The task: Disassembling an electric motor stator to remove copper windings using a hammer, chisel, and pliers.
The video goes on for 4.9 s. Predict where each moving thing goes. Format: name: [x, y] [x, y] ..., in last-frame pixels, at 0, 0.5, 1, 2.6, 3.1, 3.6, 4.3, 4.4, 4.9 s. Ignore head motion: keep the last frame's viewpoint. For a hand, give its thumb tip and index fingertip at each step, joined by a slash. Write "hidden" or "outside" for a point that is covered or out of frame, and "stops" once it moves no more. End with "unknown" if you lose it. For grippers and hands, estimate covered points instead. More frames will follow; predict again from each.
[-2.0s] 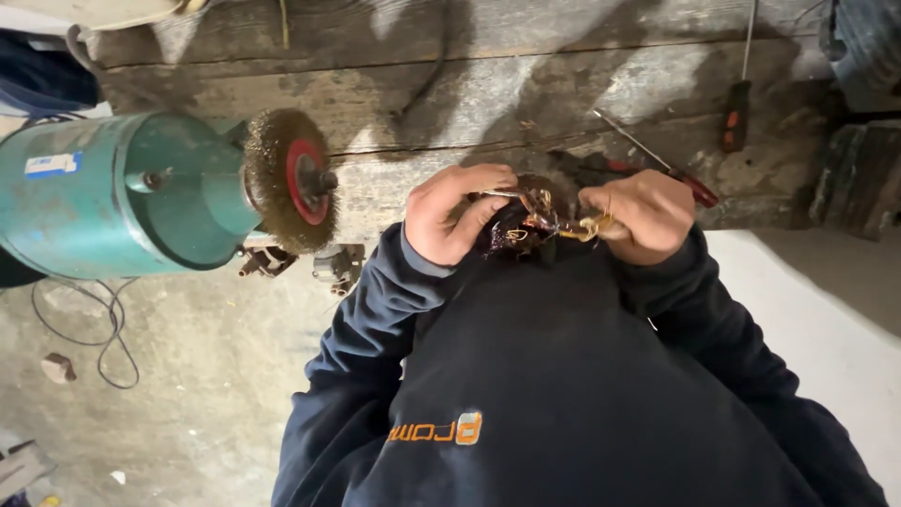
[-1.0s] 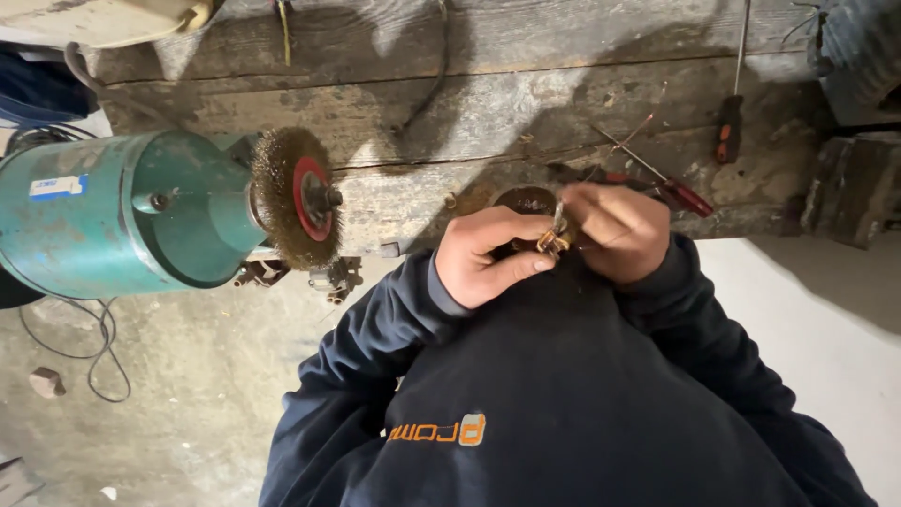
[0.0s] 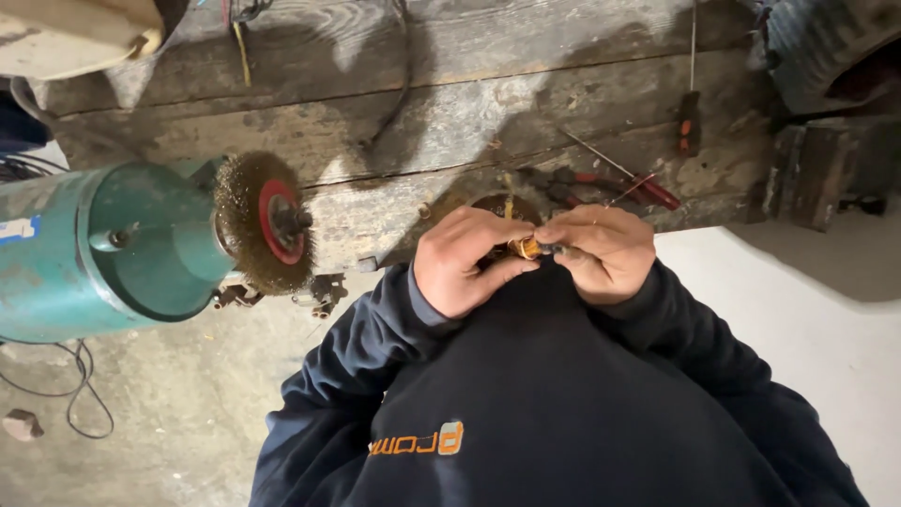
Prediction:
round motor stator with copper windings: [503, 223] [503, 223] [503, 223] [503, 223] [503, 223] [509, 217] [487, 224] stops
curved yellow wire bundle: [528, 248] [537, 238] [528, 248] [441, 121] stops
dark copper wire strands: hidden [552, 226] [680, 133] outside hidden hidden hidden hidden hidden
left hand: [532, 268]/[527, 232] [535, 245]/[536, 228] [532, 282]/[514, 293] [442, 201]/[438, 176] [451, 232]/[442, 212] [475, 247]/[463, 214] [452, 264]/[478, 219] [453, 262]/[476, 217] [508, 273]/[414, 203]
right hand: [550, 248]/[551, 231] [552, 219]/[560, 216] [729, 97]/[698, 109] outside [891, 15]/[895, 9] [801, 137]/[805, 125] [514, 264]/[512, 226] [508, 268]/[507, 201] [503, 257]/[479, 195]

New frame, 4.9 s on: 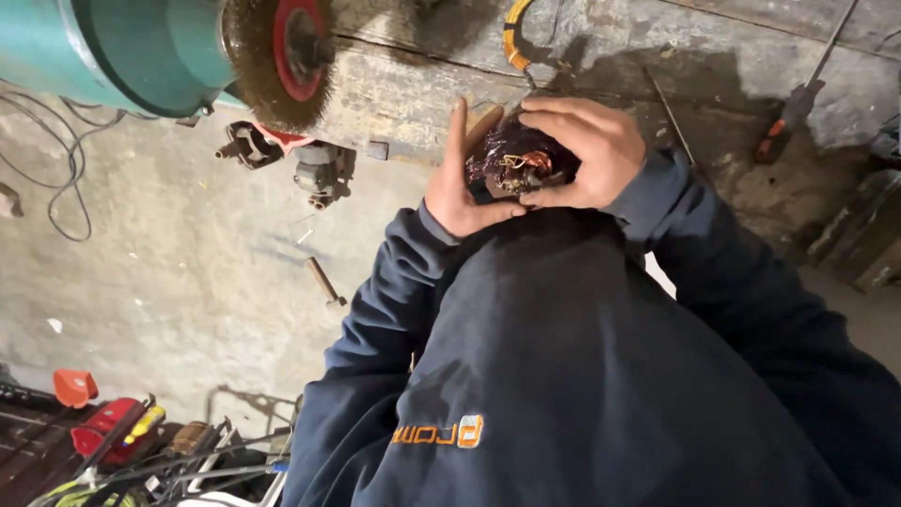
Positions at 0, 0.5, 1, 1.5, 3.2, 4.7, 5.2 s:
round motor stator with copper windings: [518, 159] [524, 161] [534, 157] [549, 167] [547, 165] [546, 150] [546, 152]
dark copper wire clump: hidden hidden hidden [562, 181] outside hidden hidden
left hand: [523, 215]/[456, 99] [524, 211]/[489, 110] [528, 194]/[540, 112] [549, 154]/[561, 136] [541, 146]/[540, 122] [532, 131]/[543, 122] [528, 131]/[536, 127]
right hand: [525, 194]/[528, 115] [534, 178]/[538, 122] [532, 216]/[572, 164] [531, 197]/[572, 170] unknown

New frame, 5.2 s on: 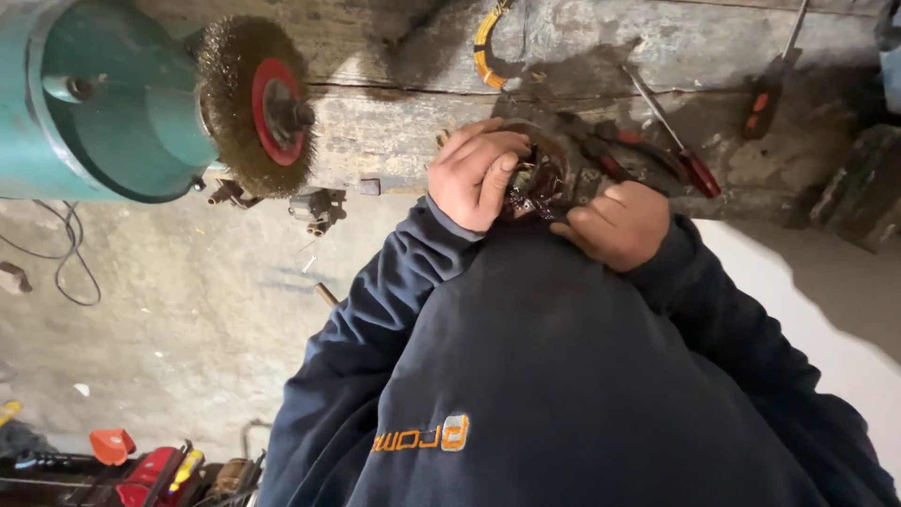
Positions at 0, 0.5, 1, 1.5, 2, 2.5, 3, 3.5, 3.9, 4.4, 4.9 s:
red and black pliers: [619, 149] [619, 149] [619, 149] [619, 149] [619, 149] [619, 149] [619, 149] [619, 149] [608, 168] [672, 156] [632, 138]
small tuft of copper wire: hidden hidden hidden [558, 180] [647, 105] outside outside hidden hidden hidden hidden
left hand: [512, 155]/[518, 149] [519, 156]/[526, 152] [522, 159]/[529, 148] [537, 184]/[528, 151] [535, 196]/[528, 167] [522, 164]/[525, 143] [559, 160]/[577, 130] [549, 118]/[554, 100] [566, 154]/[575, 138] [580, 136]/[581, 128] [570, 129]/[573, 128]
right hand: [553, 230]/[577, 226] [593, 245]/[611, 236] [558, 198]/[549, 175] [563, 190]/[567, 177] [738, 52]/[727, 51] outside outside unknown

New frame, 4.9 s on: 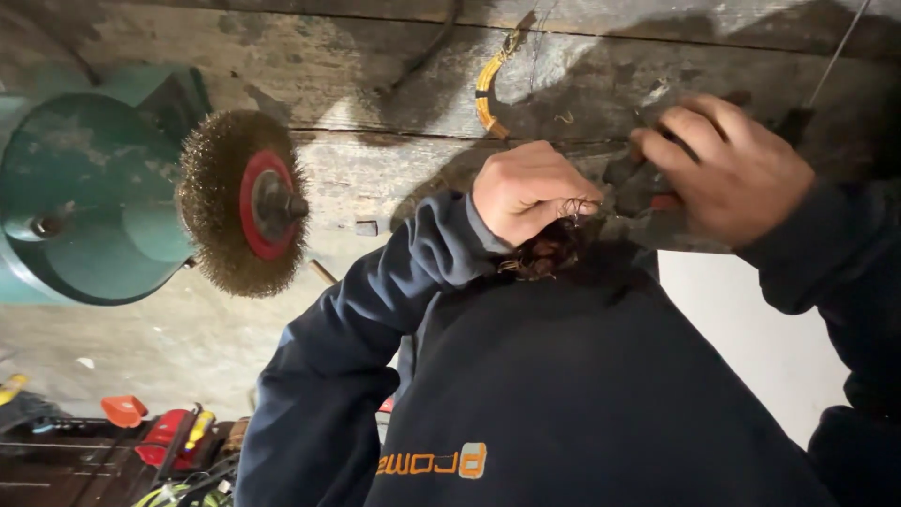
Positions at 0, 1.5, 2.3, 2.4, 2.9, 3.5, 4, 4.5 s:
round motor stator with copper windings: [546, 239] [553, 252] hidden hidden hidden hidden [514, 213] [562, 249]
red and black pliers: [650, 194] [654, 223] hidden hidden hidden [731, 243] [634, 252] [609, 265]
thin copper wire strands: [573, 211] [578, 225] outside hidden hidden hidden hidden hidden
left hand: [590, 211]/[592, 205] [582, 214]/[594, 212] outside outside outside [813, 248]/[891, 211] [584, 259]/[592, 244] [588, 243]/[582, 226]
right hand: [673, 184]/[648, 126] [675, 258]/[657, 227] [651, 169]/[686, 134] [637, 171]/[661, 139] [640, 188]/[666, 142] [677, 255]/[698, 224] [638, 270]/[654, 232] [606, 283]/[633, 248]

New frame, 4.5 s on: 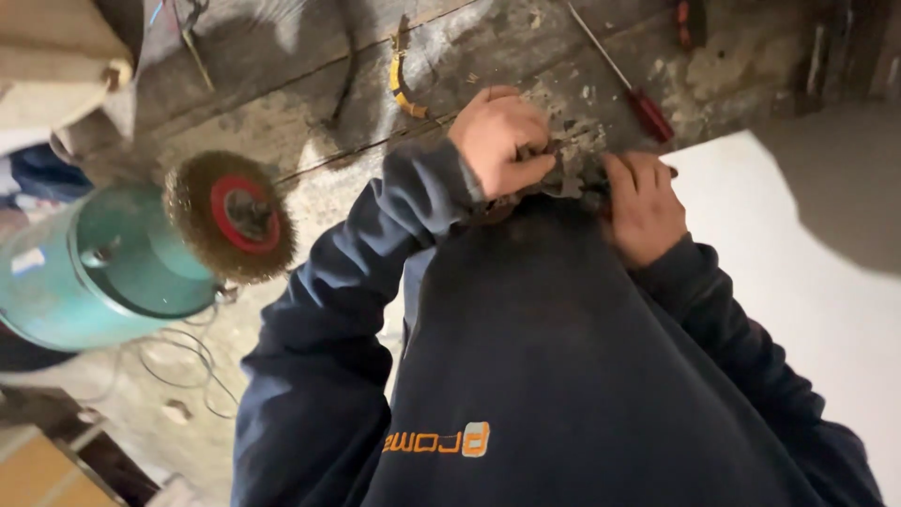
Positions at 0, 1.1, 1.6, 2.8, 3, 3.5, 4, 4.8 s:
round motor stator with copper windings: [518, 172] [523, 190] [529, 176] hidden hidden [482, 162] stops
red and black pliers: [594, 183] [534, 201] [552, 191] [572, 210] [571, 206] [568, 190] [568, 196] [580, 181]
thin copper wire strands: hidden hidden hidden [559, 148] [562, 140] [498, 98] [426, 81] outside
left hand: [542, 158]/[535, 149] [558, 180]/[555, 170] [558, 177]/[538, 165] [547, 163]/[542, 150] [552, 155]/[539, 150] [491, 115]/[513, 125] [341, 75]/[389, 76] outside
right hand: [604, 205]/[606, 155] [547, 211]/[564, 190] [547, 201]/[574, 186] [559, 226]/[551, 207] [575, 238]/[551, 228] [580, 211]/[582, 166] [583, 214]/[582, 166] [580, 186]/[582, 164]

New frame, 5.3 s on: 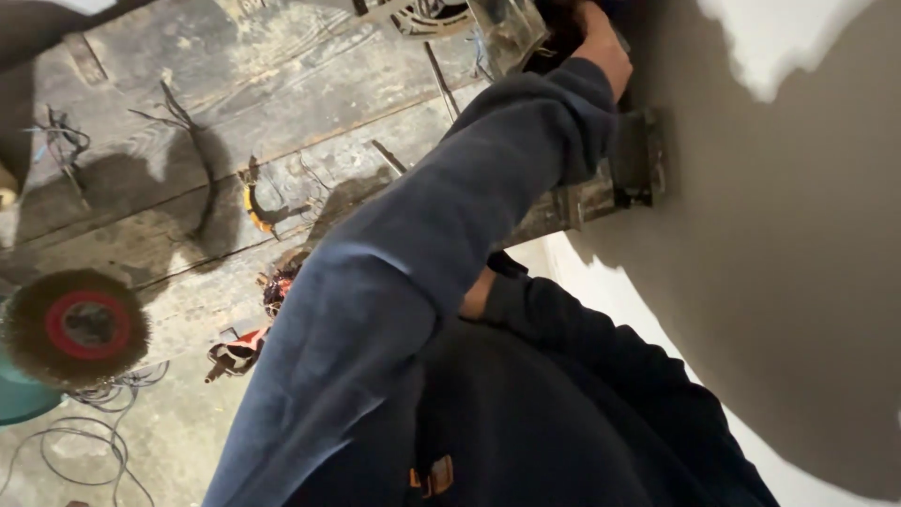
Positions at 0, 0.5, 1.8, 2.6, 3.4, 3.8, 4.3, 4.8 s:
round motor stator with copper windings: [286, 284] hidden [318, 279] [295, 290] [305, 287] [308, 287] [314, 280] [308, 294]
red and black pliers: [425, 279] [423, 280] [370, 238] hidden [273, 233] [273, 233] hidden hidden
left hand: [606, 74]/[597, 70] [580, 121]/[573, 104] [292, 321]/[252, 274] [242, 304]/[204, 276] [237, 281]/[267, 248] [254, 296]/[267, 257] [274, 318]/[251, 261] [295, 313]/[250, 248]
right hand: [431, 297]/[418, 270] [426, 293]/[421, 268] [379, 264]/[375, 218] [262, 304]/[259, 280] [302, 247]/[322, 244] [374, 230]/[379, 247] [271, 225]/[283, 209] [263, 315]/[253, 299]

